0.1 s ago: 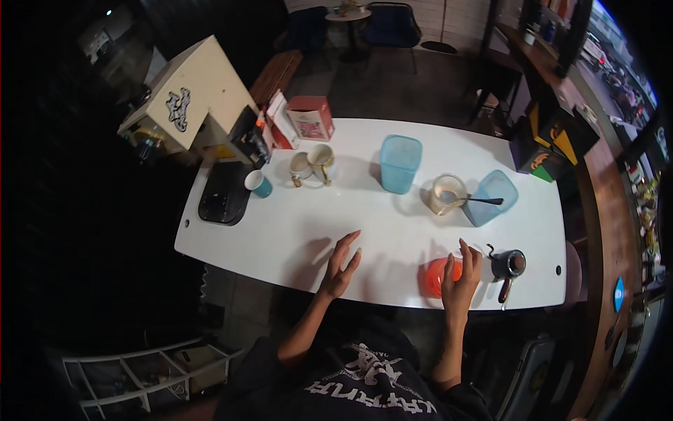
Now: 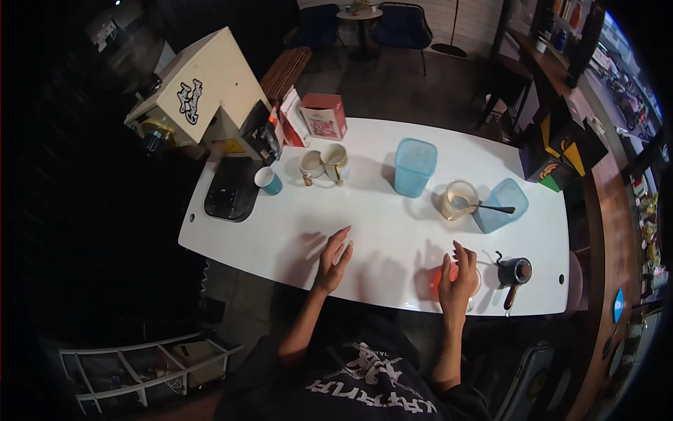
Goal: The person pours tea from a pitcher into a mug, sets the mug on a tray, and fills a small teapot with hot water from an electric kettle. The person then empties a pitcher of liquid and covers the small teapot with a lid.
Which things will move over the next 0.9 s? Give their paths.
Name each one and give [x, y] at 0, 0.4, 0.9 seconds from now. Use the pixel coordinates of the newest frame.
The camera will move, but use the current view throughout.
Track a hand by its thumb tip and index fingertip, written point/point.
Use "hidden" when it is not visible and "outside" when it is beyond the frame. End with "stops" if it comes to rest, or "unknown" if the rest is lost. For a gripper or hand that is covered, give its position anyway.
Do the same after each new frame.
left hand: [351, 247]/[348, 228] [301, 212]/[298, 197] [299, 197]/[295, 177]
right hand: [448, 259]/[457, 243] [373, 234]/[376, 223] [332, 187]/[342, 177]

